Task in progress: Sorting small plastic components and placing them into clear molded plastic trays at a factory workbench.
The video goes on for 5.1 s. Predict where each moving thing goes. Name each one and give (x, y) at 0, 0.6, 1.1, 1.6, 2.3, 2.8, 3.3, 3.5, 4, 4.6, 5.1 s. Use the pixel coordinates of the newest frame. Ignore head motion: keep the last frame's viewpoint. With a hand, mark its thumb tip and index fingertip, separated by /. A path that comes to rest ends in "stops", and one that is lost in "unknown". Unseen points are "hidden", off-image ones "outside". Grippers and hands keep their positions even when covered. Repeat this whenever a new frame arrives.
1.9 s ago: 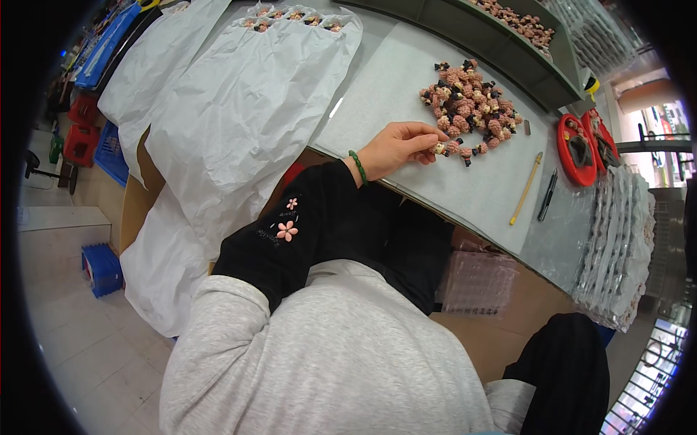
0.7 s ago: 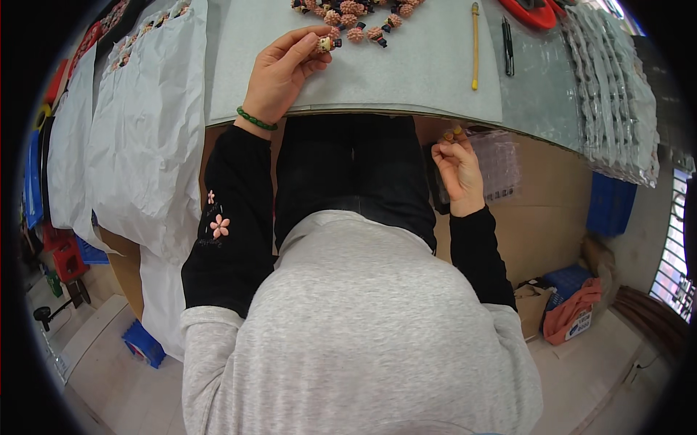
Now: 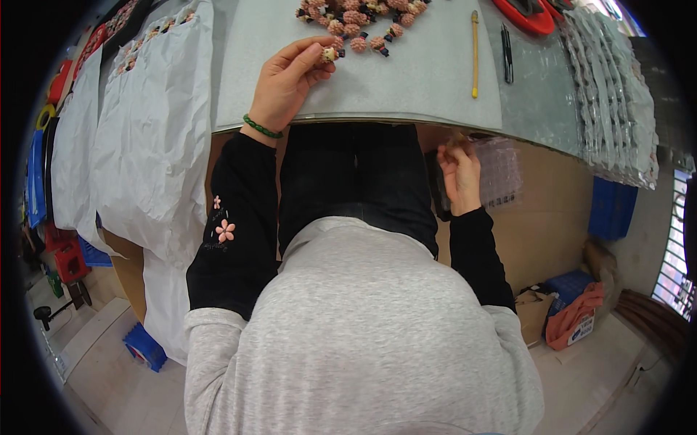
small pink-haired figurine: (330, 54) (349, 59) (365, 60) (337, 69) (336, 58) (350, 53) (297, 81) (171, 31) hidden hidden (145, 56)
small pink-haired figurine: (378, 45) (378, 45) (378, 45) (379, 45) (367, 60) (377, 72) (318, 76) (184, 20) hidden hidden (146, 51)
left hand: (313, 49)/(332, 40) (322, 41)/(340, 32) (341, 43)/(354, 29) (327, 35)/(344, 28) (349, 39)/(358, 31) (345, 43)/(352, 30) (295, 72)/(297, 37) (159, 25)/outside (135, 52)/(127, 50) (173, 6)/(153, 0) (332, 21)/(346, 16)
right hand: (449, 145)/(454, 134) (396, 158)/(410, 135) (367, 64)/(376, 41) (377, 40)/(384, 25) (367, 55)/(375, 35) (379, 55)/(380, 39) (365, 56)/(349, 59) (363, 69)/(356, 66) (358, 70)/(354, 69) (374, 50)/(375, 42) (365, 25)/(365, 11)

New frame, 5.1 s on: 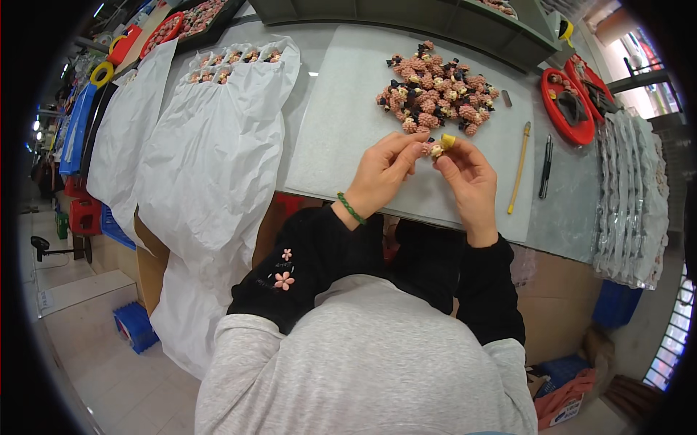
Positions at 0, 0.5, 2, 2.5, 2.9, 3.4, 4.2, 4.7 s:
small pink-haired figurine: (431, 150) (424, 156) (399, 159) (403, 152) (352, 109) (269, 54) (247, 73) (239, 79)
small pink-haired figurine: hidden hidden (423, 159) (426, 171) (414, 171) (278, 37) (251, 65) (243, 74)
left hand: (418, 147)/(428, 139) (413, 154)/(422, 138) (417, 166)/(420, 146) (412, 160)/(418, 140) (419, 182)/(423, 145) (257, 61)/(244, 31) (263, 68)/(234, 58) (383, 118)/(380, 103)
right hand: (443, 158)/(444, 140) (428, 170)/(439, 151) (435, 170)/(443, 150) (437, 169)/(440, 155) (426, 168)/(426, 160) (439, 178)/(424, 173) (436, 162)/(427, 157) (409, 155)/(405, 132)

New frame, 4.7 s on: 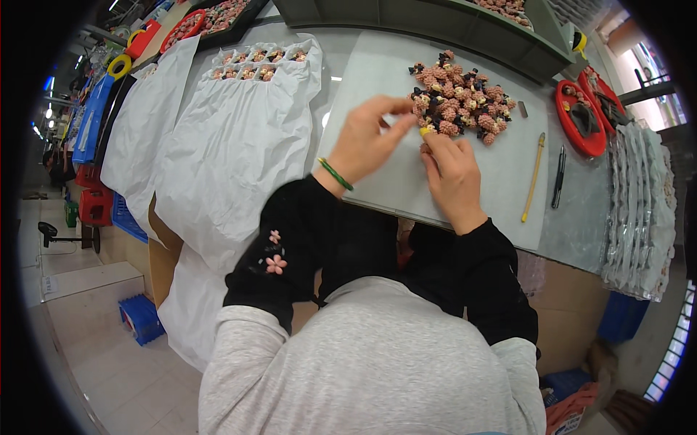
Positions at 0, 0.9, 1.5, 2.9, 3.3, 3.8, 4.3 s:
small pink-haired figurine: (426, 145) (435, 153) (400, 148) (408, 153) (424, 146) (385, 169) (350, 131)
small pink-haired figurine: hidden (440, 131) (441, 135) (436, 154) (436, 165) (388, 165) (270, 73)
left hand: (411, 118)/(408, 103) (426, 151)/(431, 138) (417, 142)/(423, 136) (428, 161)/(430, 139) (430, 163)/(431, 131) (402, 175)/(401, 135) (280, 77)/(269, 71)
right hand: (433, 154)/(431, 132) (443, 162)/(452, 145) (443, 141)/(455, 121) (444, 167)/(452, 149) (441, 168)/(444, 156) (446, 176)/(433, 168) (447, 171)/(435, 165)

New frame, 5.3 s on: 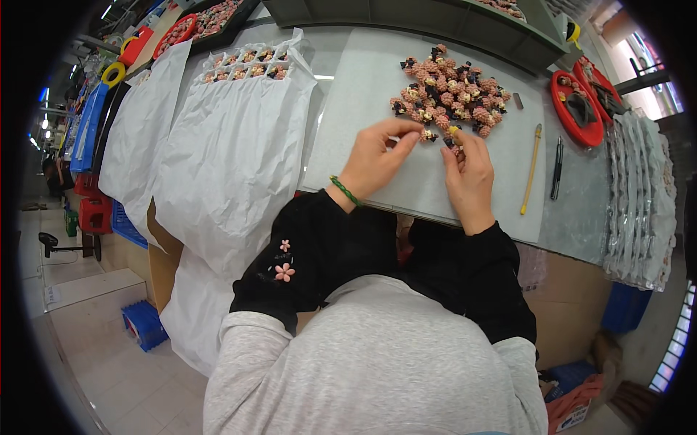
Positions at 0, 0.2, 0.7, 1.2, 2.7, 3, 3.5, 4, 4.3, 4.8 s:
small pink-haired figurine: (454, 149) (439, 149) (429, 148) (424, 146) (415, 149) (417, 149) (355, 105) (241, 47) (230, 59) (218, 73)
small pink-haired figurine: (428, 136) (428, 136) (428, 136) (428, 136) (434, 152) (435, 154) (429, 155) (268, 24) (250, 40) (229, 61)
left hand: (411, 130)/(414, 119) (430, 144)/(443, 142) (427, 150)/(429, 129) unknown
right hand: (447, 151)/(457, 134) (439, 155)/(451, 139) (441, 158)/(453, 140) (432, 163)/(444, 143) (439, 161)/(446, 143) (445, 160)/(451, 146) (436, 162)/(438, 152) (446, 178)/(431, 173) (439, 173)/(423, 170) (436, 154)/(425, 152)

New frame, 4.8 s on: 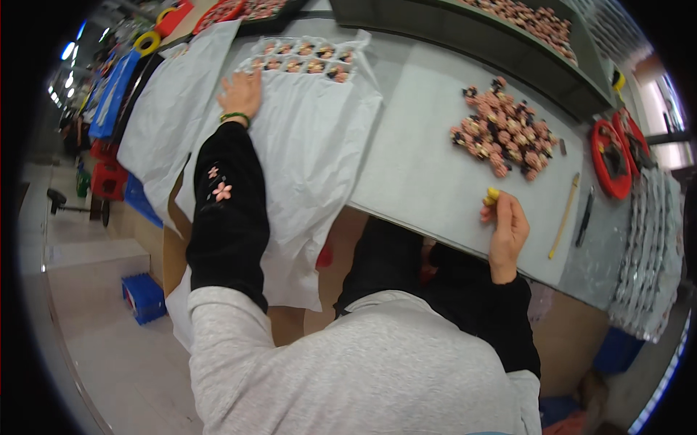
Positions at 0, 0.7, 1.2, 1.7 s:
small pink-haired figurine: (308, 68) (279, 77) stops
small pink-haired figurine: (318, 59) (283, 74) stops
small pink-haired figurine: (501, 171) (506, 164) (494, 184) (490, 186)
left hand: (257, 74)/(241, 75) (486, 140)/(486, 124) (507, 181)/(509, 178) (504, 185)/(505, 175)
right hand: (503, 198)/(491, 193) (524, 180)/(534, 163) (511, 194)/(525, 180) (511, 198)/(515, 186)

